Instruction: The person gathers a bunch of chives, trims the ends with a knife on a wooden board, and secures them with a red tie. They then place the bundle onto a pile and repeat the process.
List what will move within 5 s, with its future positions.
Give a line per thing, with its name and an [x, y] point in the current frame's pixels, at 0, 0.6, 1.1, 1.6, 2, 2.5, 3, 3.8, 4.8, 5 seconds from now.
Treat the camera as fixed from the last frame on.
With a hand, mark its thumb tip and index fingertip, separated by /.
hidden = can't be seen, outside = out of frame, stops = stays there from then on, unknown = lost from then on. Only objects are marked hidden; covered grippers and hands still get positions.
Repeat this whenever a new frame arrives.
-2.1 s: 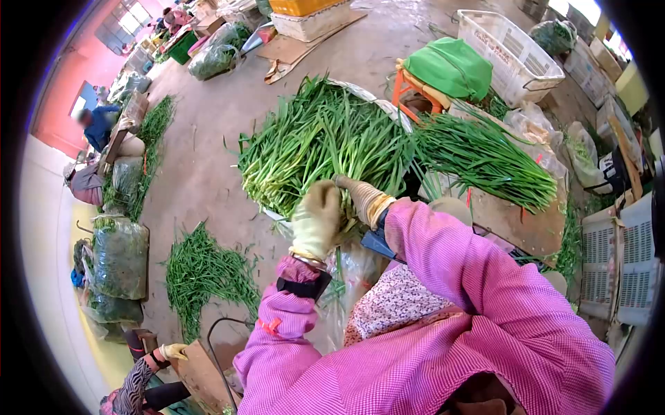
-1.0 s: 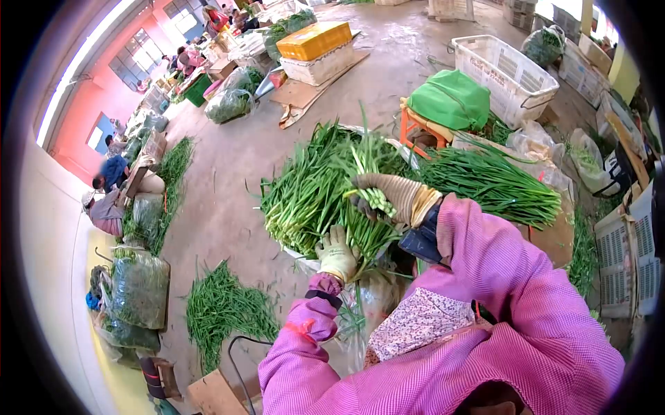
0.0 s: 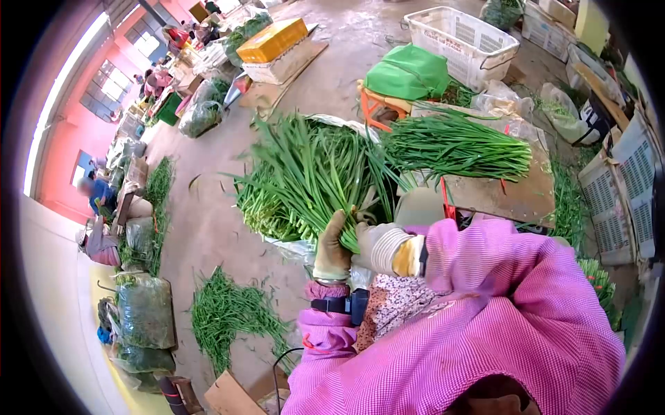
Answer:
bunch of green chives: [317, 187] [398, 130] [556, 108] [551, 117] [524, 238] [514, 232] [518, 228] [492, 231] [504, 240] [507, 242]
left hand: [338, 212]/[355, 208] [440, 187]/[442, 180] [549, 174]/[538, 150] [553, 186]/[551, 170] [541, 210]/[543, 221] [522, 228]/[520, 237] [519, 242]/[522, 237] [491, 244]/[495, 223] [501, 257]/[510, 226] [503, 256]/[515, 220]
right hand: [353, 256]/[367, 227] [473, 159]/[445, 111] [546, 148]/[545, 134] [552, 161]/[554, 154] [535, 239]/[529, 220] [569, 198]/[580, 177] [544, 203]/[540, 198] [544, 213]/[544, 203] [558, 198]/[548, 194] [543, 211]/[540, 206]

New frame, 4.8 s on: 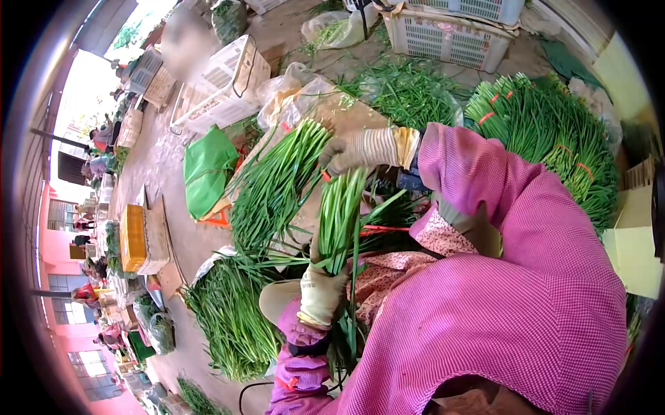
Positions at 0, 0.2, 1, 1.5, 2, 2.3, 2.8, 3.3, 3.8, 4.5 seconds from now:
bunch of green chives: [338, 249] [338, 251] [357, 256] [369, 258] [366, 253] [368, 253] [362, 253] [367, 253] [357, 254] [326, 263]
left hand: [351, 264]/[330, 234] [351, 262]/[324, 230] [343, 263]/[369, 258] [349, 259]/[375, 248] [352, 266]/[373, 255] [352, 266]/[372, 254] [350, 269]/[369, 257] [361, 276]/[375, 263] [349, 269]/[369, 276] [337, 276]/[324, 257]
right hand: [327, 170]/[325, 169] [336, 189]/[335, 183] [346, 176]/[340, 156] [352, 184]/[344, 181] [342, 162]/[352, 155] [336, 146]/[341, 146] [356, 173]/[349, 147] [392, 77]/[395, 74] [357, 191]/[364, 198] [334, 209]/[323, 223]

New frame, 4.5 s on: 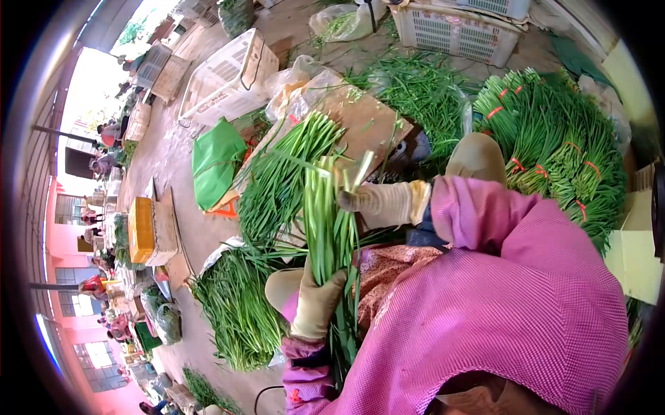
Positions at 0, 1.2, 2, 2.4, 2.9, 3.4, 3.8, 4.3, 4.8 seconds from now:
bunch of green chives: [330, 254] [354, 267] [358, 272] [362, 269] [365, 271] [368, 274] [367, 275] [367, 276] [285, 290]
left hand: [340, 267]/[329, 249] [371, 268]/[360, 256] [349, 260]/[359, 256] [345, 261]/[367, 254] [349, 263]/[372, 257] [345, 256]/[348, 249] [340, 248]/[343, 246] [381, 270]/[380, 259] [297, 282]/[294, 267]
right hand: [338, 201]/[327, 214] [332, 195]/[343, 190] [352, 120]/[354, 134] [340, 172]/[336, 159] [342, 187]/[331, 191] [332, 212]/[332, 219] [335, 215]/[332, 219] [319, 228]/[320, 234] [333, 132]/[330, 142]

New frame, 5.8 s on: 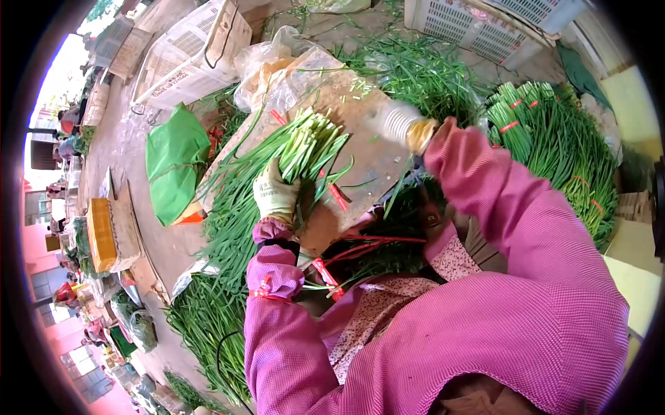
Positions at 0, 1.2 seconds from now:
left hand: [296, 176]/[278, 156] [326, 178]/[290, 139]
right hand: [366, 120]/[370, 120] [276, 104]/[282, 97]

